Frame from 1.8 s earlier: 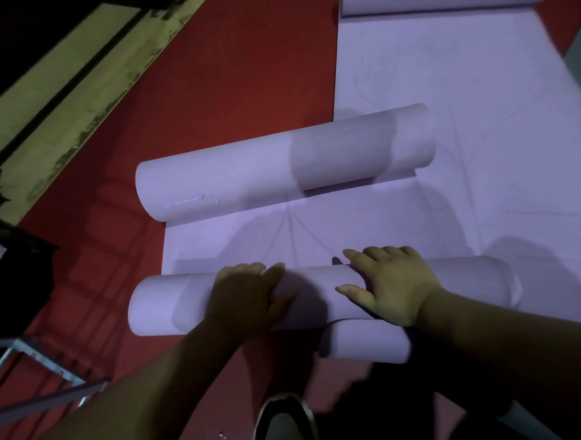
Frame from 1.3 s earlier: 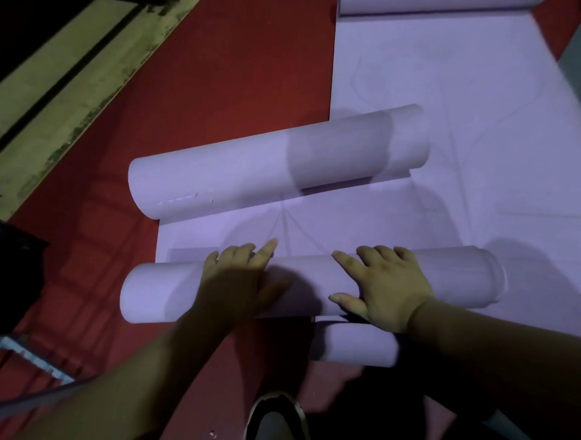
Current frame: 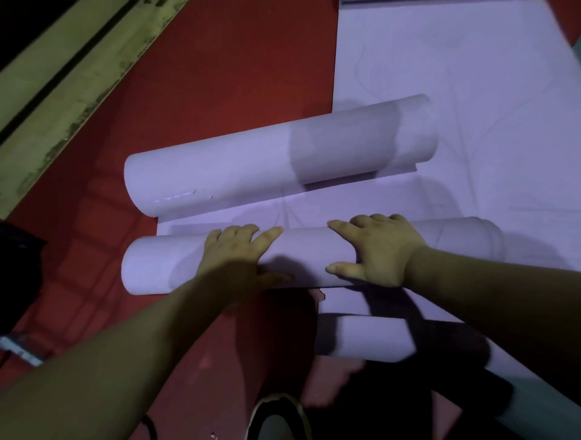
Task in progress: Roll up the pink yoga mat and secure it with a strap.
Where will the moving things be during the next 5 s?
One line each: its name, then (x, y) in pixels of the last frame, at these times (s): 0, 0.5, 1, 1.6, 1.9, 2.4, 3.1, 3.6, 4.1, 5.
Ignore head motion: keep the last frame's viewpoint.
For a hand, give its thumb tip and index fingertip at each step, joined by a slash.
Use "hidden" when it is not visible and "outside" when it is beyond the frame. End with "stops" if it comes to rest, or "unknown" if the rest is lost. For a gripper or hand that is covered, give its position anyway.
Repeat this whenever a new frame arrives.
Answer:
pink yoga mat: (310, 256) (310, 247) (310, 238) (310, 233) (332, 302) (327, 341) (319, 316) (320, 299) (316, 290) (311, 264)
left hand: (289, 275)/(273, 234) (286, 264)/(273, 218) (282, 263)/(270, 211) (279, 260)/(274, 202) (275, 339)/(278, 262) (295, 350)/(286, 290) (278, 276)/(264, 244) (285, 283)/(268, 246) (279, 259)/(261, 225) (274, 239)/(256, 206)
right hand: (330, 266)/(332, 218) (335, 269)/(335, 218) (335, 272)/(334, 215) (340, 256)/(333, 202) (359, 326)/(334, 253) (358, 332)/(339, 289) (334, 290)/(341, 257) (335, 247)/(341, 215) (327, 265)/(332, 230) (324, 247)/(328, 214)

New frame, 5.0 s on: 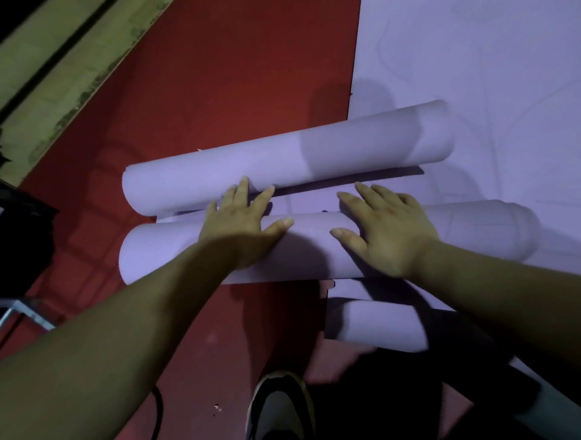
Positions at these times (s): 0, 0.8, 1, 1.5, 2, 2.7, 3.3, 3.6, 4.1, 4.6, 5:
pink yoga mat: (322, 245) (321, 229) (321, 228) (327, 294) (326, 303) (327, 288) (327, 278) (326, 268) (327, 253) (323, 239) (323, 228)
left hand: (287, 217)/(268, 183) (282, 254)/(273, 195) (276, 262)/(275, 193) (276, 319)/(288, 252) (286, 289)/(280, 249) (281, 252)/(267, 212) (291, 258)/(270, 223) (287, 235)/(267, 192) (291, 242)/(269, 200) (292, 224)/(274, 178) (291, 256)/(270, 207)
right hand: (338, 228)/(343, 195) (334, 215)/(339, 180) (343, 259)/(337, 198) (352, 317)/(337, 253) (343, 295)/(343, 249) (345, 250)/(344, 201) (349, 230)/(347, 182) (335, 244)/(341, 197) (341, 205)/(348, 166) (338, 228)/(346, 184) (336, 201)/(347, 160)

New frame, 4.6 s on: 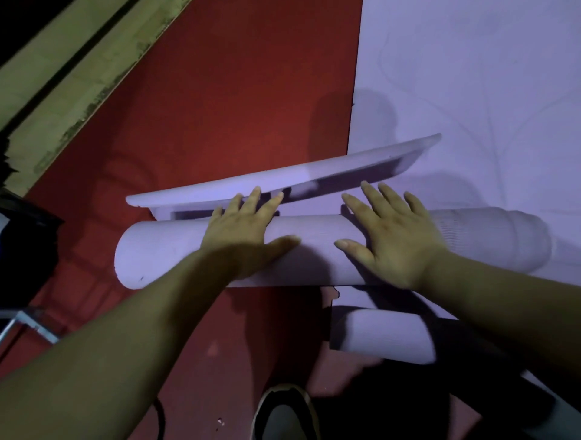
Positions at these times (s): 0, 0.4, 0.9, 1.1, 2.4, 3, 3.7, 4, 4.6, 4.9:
pink yoga mat: (327, 249) (327, 239) (326, 226) (324, 222) (332, 289) (309, 306) (249, 264) hidden hidden hidden
left hand: (296, 235)/(277, 188) (295, 266)/(273, 217) (289, 265)/(276, 195) (287, 256)/(282, 190) (293, 277)/(277, 227) (245, 276)/(232, 261) (139, 194)/(28, 166) unknown
right hand: (342, 238)/(349, 194) (340, 212)/(350, 170) (353, 272)/(352, 204) (353, 257)/(349, 192) (352, 272)/(365, 233) (298, 273)/(310, 257) (163, 145)/(207, 132) unknown

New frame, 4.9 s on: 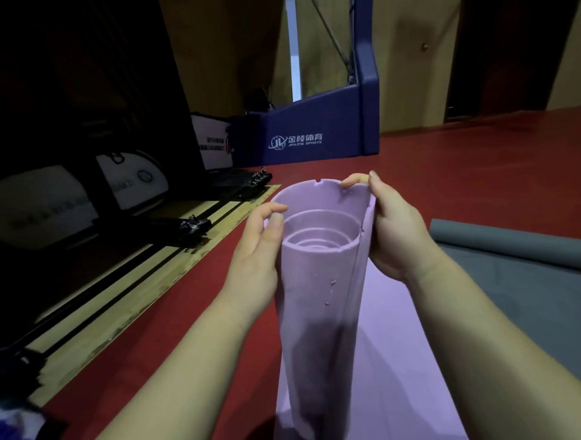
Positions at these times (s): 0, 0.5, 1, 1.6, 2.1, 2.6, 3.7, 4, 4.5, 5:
pink yoga mat: (321, 318) (310, 337) (297, 355) (208, 377) outside outside (302, 351) (309, 353) (284, 365) (277, 365)
black elastic strap: outside outside outside outside outside outside (253, 262) (258, 262) (267, 275) (263, 273)
left hand: (277, 215)/(291, 208) (274, 254)/(279, 241) (242, 271)/(252, 256) (104, 317)/(143, 321) outside outside (246, 275)/(256, 255) (283, 295)/(271, 248) (256, 337)/(268, 275) (248, 335)/(261, 268)
right hand: (361, 174)/(340, 190) (323, 252)/(315, 242) (294, 274)/(290, 244) (97, 357)/(98, 329) outside outside (300, 311)/(289, 240) (294, 312)/(308, 234) (304, 245)/(303, 244) (289, 255)/(284, 239)

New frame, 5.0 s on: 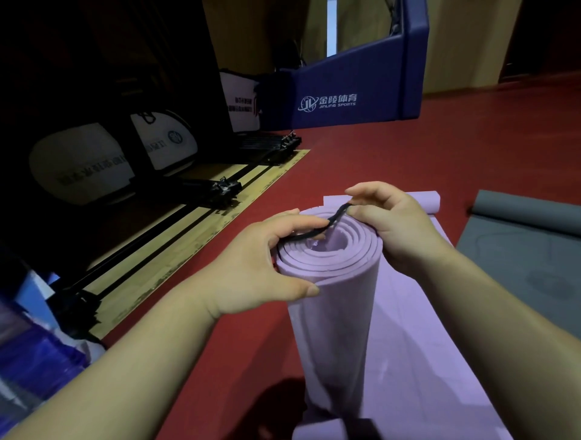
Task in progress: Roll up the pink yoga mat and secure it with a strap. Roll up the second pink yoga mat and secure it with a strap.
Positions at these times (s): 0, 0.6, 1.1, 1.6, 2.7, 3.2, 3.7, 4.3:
pink yoga mat: (331, 322) (333, 315) (331, 305) (325, 301) (318, 287) (254, 277) (244, 288) (244, 288)
pink yoga mat: (409, 318) (409, 318) (409, 318) (409, 318) (409, 318) (409, 318) (409, 318) (428, 327)
black elastic strap: (318, 231) (324, 226) (329, 222) (321, 254) (318, 298) (256, 246) (256, 264) (256, 264)
left hand: (313, 290)/(327, 223) (319, 264)/(312, 199) (318, 267)/(307, 204) (308, 263)/(275, 199) (300, 321)/(274, 246) (256, 290)/(246, 253) (364, 368)/(359, 349) (374, 430)/(380, 421)
right hand: (349, 213)/(347, 195) (352, 199)/(356, 196) (339, 241)/(352, 201) (331, 268)/(352, 194) (324, 304)/(342, 241) (307, 294)/(314, 271) (413, 389)/(408, 374) outside

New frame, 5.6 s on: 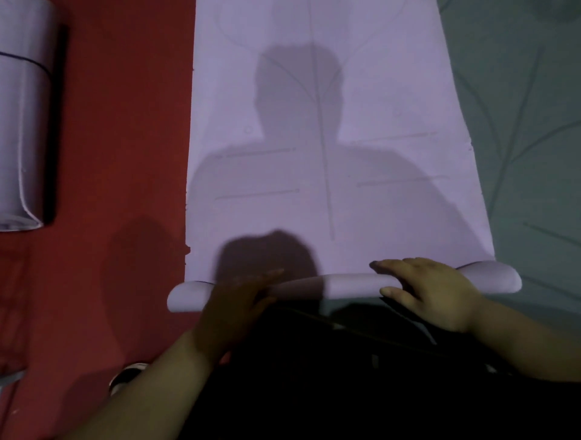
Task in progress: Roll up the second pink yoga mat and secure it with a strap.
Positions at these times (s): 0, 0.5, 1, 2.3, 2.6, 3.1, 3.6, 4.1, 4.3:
pink yoga mat: (327, 172) (320, 179) (319, 173) (326, 159) (324, 155) (326, 153) (328, 144) stops
left hand: (274, 293)/(283, 268) (277, 280)/(287, 263) (281, 272)/(284, 270) (285, 269)/(283, 249) (288, 246)/(290, 234) (285, 254)/(281, 232) (286, 229)/(286, 214) (287, 233)/(287, 211) (287, 227)/(288, 205)
right hand: (387, 288)/(375, 263) (376, 269)/(371, 248) (374, 261)/(369, 250) (374, 257)/(363, 242) (376, 260)/(370, 237) (373, 239)/(361, 224) (373, 236)/(367, 215) (376, 237)/(373, 211) (374, 228)/(371, 206)

